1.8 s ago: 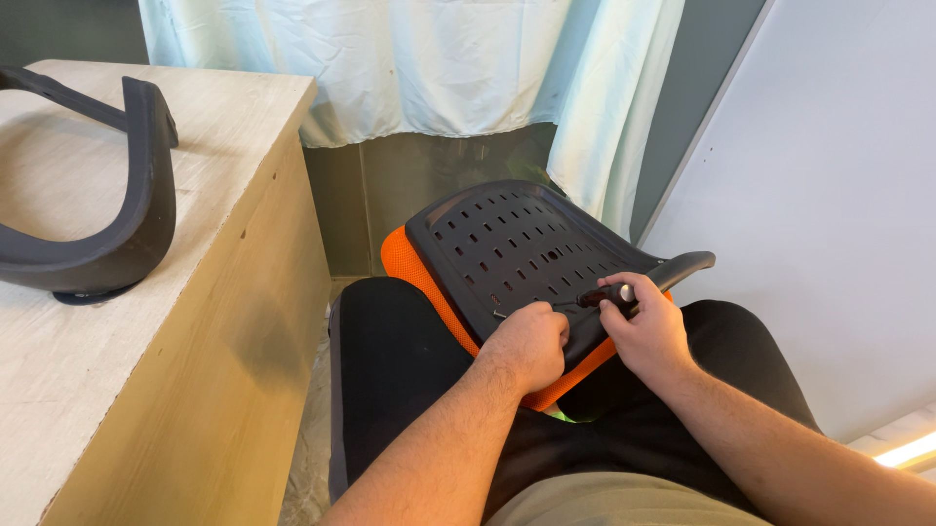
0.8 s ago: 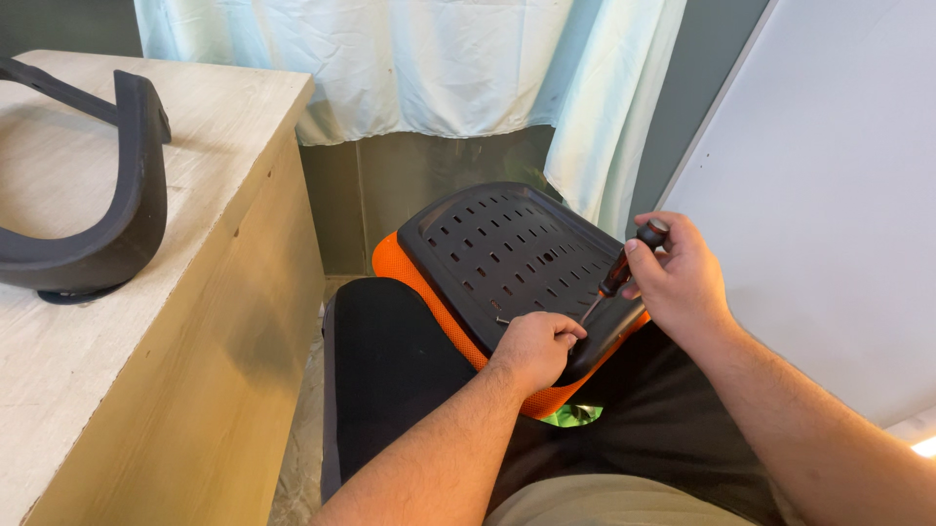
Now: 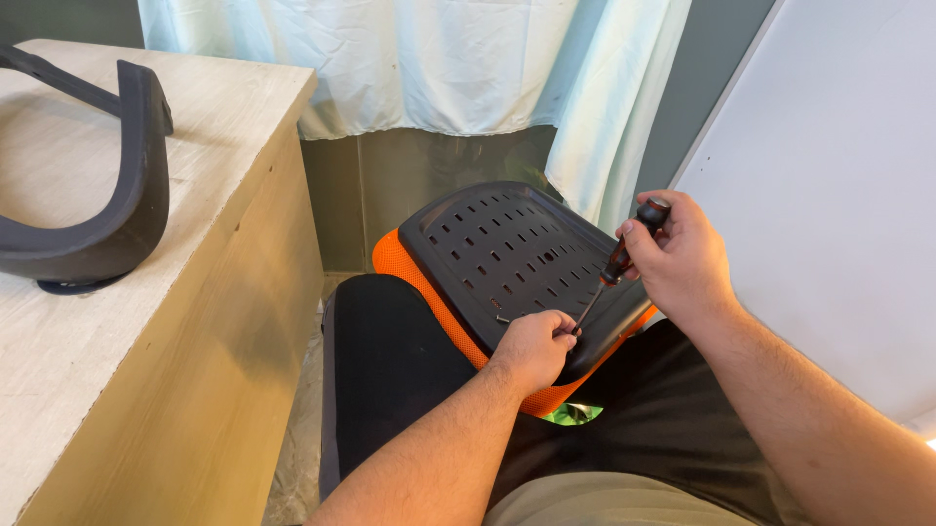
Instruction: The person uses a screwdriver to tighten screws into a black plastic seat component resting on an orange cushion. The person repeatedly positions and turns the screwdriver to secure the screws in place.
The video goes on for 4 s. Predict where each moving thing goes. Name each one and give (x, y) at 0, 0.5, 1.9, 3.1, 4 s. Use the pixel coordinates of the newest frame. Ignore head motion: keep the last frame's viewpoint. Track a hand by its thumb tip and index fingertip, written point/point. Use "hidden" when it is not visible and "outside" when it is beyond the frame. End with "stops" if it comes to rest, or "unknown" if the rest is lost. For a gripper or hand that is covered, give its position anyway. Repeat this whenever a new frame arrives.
red and black screwdriver: (617, 263) (617, 263) (599, 258) (611, 261) (594, 251)
left hand: (574, 338)/(574, 333) (573, 337)/(575, 335) (578, 347)/(570, 339) (581, 342)/(583, 338) (603, 283)/(592, 265)
right hand: (630, 222)/(637, 203) (627, 223)/(638, 211) (610, 217)/(601, 179) (623, 224)/(624, 185) (619, 312)/(608, 314)

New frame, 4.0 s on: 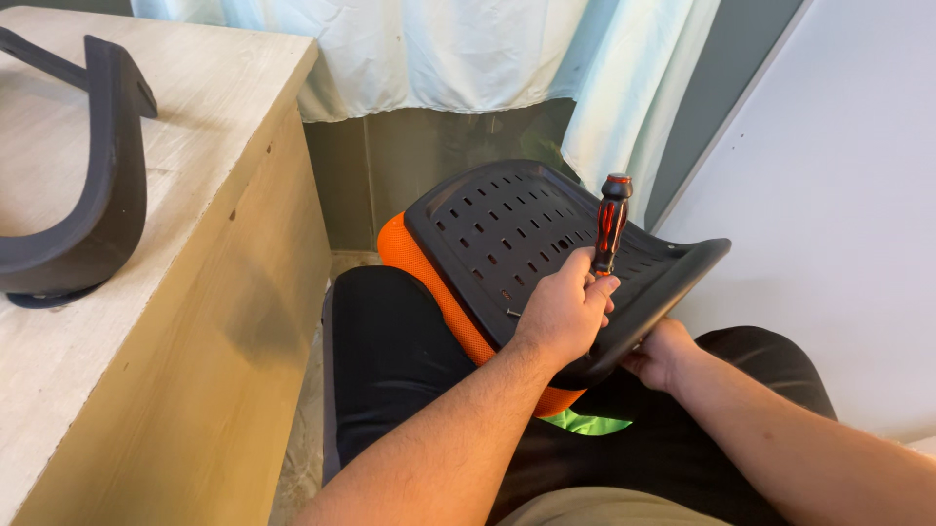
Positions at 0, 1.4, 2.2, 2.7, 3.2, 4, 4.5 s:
left hand: (616, 281)/(604, 260) (610, 284)/(612, 257) (610, 296)/(612, 302) (597, 341)/(582, 334) (592, 340)/(574, 334) stops
right hand: (630, 305)/(618, 307) (704, 281)/(708, 275) (625, 208)/(601, 186) (625, 210)/(612, 170) (625, 215)/(611, 191) (647, 204)/(625, 178) (636, 206)/(619, 180)

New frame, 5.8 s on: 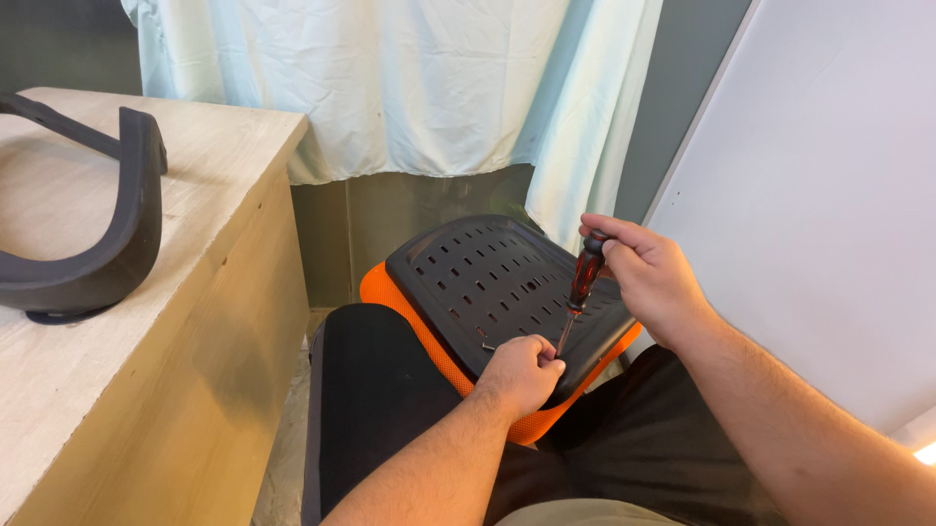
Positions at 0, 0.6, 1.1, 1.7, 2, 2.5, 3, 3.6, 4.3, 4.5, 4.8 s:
right hand: (604, 240)/(582, 222) (597, 240)/(579, 220) (606, 240)/(586, 221) (602, 242)/(579, 221) (603, 242)/(584, 216) (600, 248)/(589, 221) (600, 245)/(580, 223) (585, 252)/(578, 226) (602, 249)/(589, 230) (598, 247)/(583, 223) (600, 240)/(577, 225)

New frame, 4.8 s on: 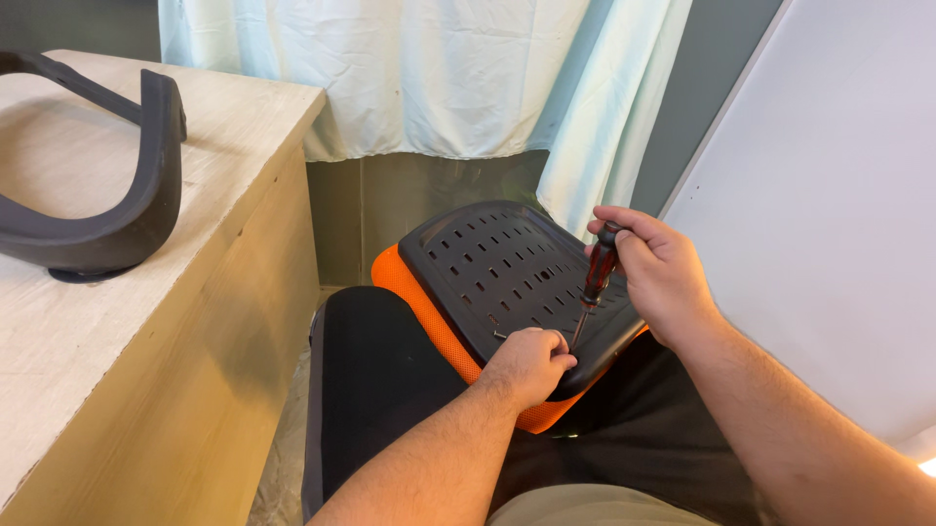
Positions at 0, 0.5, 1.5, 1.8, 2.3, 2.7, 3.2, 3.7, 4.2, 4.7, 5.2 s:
left hand: (572, 363)/(561, 361) (569, 356)/(569, 354) (620, 289)/(607, 277) (617, 286)/(608, 280) (610, 285)/(611, 280) (609, 283)/(607, 283) (611, 291)/(605, 294) (602, 323)/(593, 319) (577, 363)/(571, 355) stops
right hand: (619, 229)/(595, 212) (607, 240)/(600, 217) (638, 224)/(619, 228) (646, 223)/(614, 227) (653, 226)/(609, 236) (641, 229)/(606, 242) (636, 232)/(598, 243) (622, 247)/(614, 217) (615, 250)/(613, 222) (620, 240)/(602, 219) (617, 247)/(610, 219)

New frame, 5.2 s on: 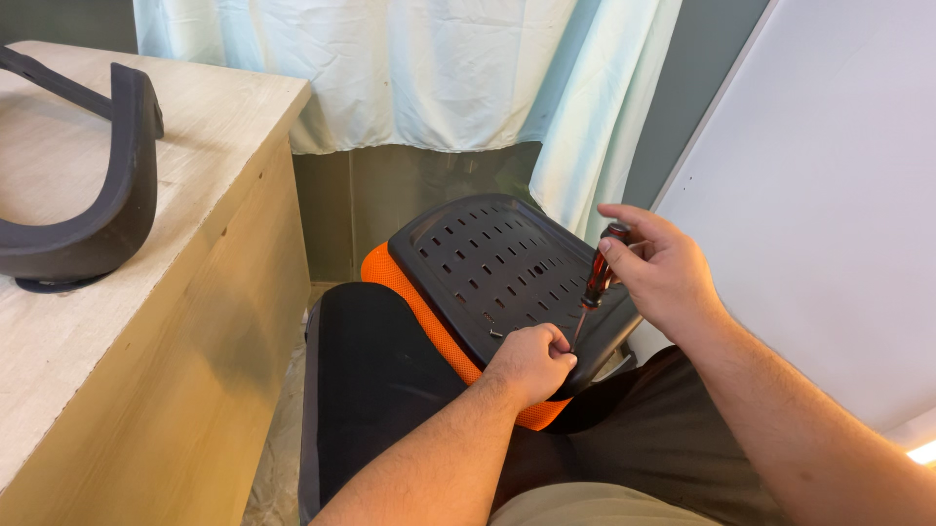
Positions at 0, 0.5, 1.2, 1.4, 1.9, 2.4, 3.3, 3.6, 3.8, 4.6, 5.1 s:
left hand: (568, 364)/(560, 357) (572, 362)/(558, 358) (571, 360)/(560, 356) (572, 360)/(564, 355) (574, 358)/(565, 354) (569, 365)/(560, 361) (608, 284)/(606, 275) (610, 292)/(600, 275) (606, 288)/(602, 278) (607, 291)/(603, 282) (602, 284)/(599, 281)
right hand: (609, 244)/(601, 216) (613, 242)/(601, 221) (621, 242)/(611, 219) (632, 236)/(611, 218) (622, 242)/(609, 216) (617, 245)/(608, 222) (644, 231)/(608, 236) (637, 229)/(609, 232) (646, 226)/(606, 235) (632, 233)/(604, 241) (645, 232)/(610, 240)

